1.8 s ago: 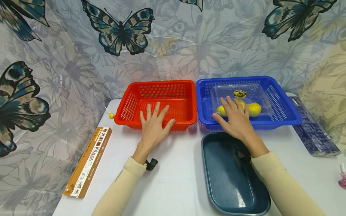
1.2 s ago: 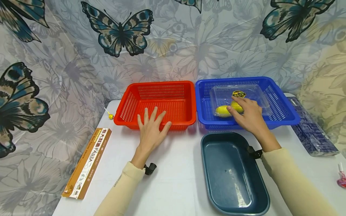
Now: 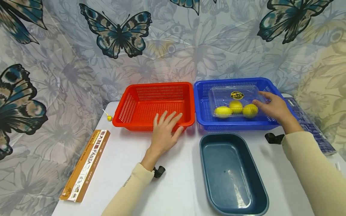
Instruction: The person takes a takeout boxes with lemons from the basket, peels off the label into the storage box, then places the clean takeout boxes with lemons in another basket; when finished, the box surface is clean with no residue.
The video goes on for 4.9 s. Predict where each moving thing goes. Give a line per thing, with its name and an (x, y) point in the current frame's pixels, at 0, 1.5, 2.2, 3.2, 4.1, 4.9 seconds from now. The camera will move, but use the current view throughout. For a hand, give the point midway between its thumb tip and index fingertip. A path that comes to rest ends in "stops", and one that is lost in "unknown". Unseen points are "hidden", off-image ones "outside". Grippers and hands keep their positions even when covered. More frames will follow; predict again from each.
clear plastic takeout box with lemons: (237, 102) (235, 102) (231, 103) (236, 99) (235, 93) (228, 91)
round black and yellow label sticker: (237, 95) (235, 96) (231, 97) (236, 93) (235, 84) (228, 83)
left hand: (187, 121) (202, 128) (203, 128) (203, 128) (203, 129) (191, 128)
right hand: (262, 95) (260, 99) (258, 100) (264, 94) (267, 87) (261, 86)

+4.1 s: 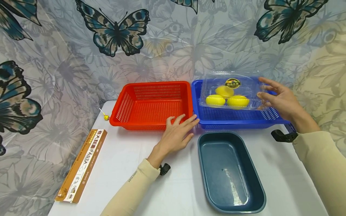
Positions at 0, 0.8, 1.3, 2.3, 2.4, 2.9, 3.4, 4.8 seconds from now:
clear plastic takeout box with lemons: (232, 92) (226, 90) (219, 94) (194, 108) (191, 110) (182, 125) (173, 143) (161, 157)
round black and yellow label sticker: (232, 83) (226, 82) (217, 87) (192, 100) (190, 103) (179, 117) (170, 136) (158, 150)
left hand: (201, 127) (189, 127) (169, 127) (135, 123) stops
right hand: (264, 86) (258, 85) (250, 88) (226, 102) (224, 104) (213, 118) (204, 136) (185, 156)

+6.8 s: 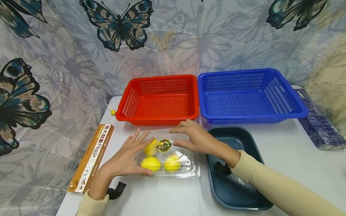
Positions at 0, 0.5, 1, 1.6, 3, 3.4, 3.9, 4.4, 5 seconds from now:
round black and yellow label sticker: (164, 146) (164, 146) (164, 146) (164, 146) (166, 141) (169, 139) (181, 136) (201, 136) (216, 142)
right hand: (176, 139) (170, 144) (169, 145) (169, 146) (168, 140) (172, 140) (186, 136) (206, 135) (221, 140)

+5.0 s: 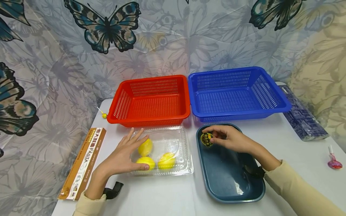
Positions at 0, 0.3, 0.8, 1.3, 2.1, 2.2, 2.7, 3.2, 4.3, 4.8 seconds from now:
round black and yellow label sticker: (207, 139) (208, 145) (209, 147) stops
right hand: (212, 138) (212, 141) (213, 144) (213, 144) (218, 133) (220, 131) (238, 110) (247, 106) (237, 105) (211, 108)

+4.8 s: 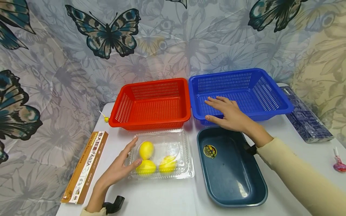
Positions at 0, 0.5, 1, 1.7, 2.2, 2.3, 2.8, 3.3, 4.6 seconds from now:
clear plastic takeout box with lemons: (160, 155) (160, 155) (160, 155) (160, 155) (156, 154) (154, 154) (145, 137) (145, 113) (156, 99)
left hand: (143, 149) (144, 150) (143, 150) (141, 151) (135, 152) (132, 152) (120, 138) (119, 114) (140, 96)
right hand: (211, 110) (193, 113) (191, 111) (191, 111) unknown

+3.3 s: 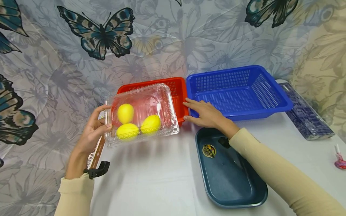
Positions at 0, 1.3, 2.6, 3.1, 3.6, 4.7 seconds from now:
clear plastic takeout box with lemons: (141, 115) (153, 99) (154, 102) (154, 102) (154, 102) (152, 104)
left hand: (115, 116) (137, 97) (140, 102) stops

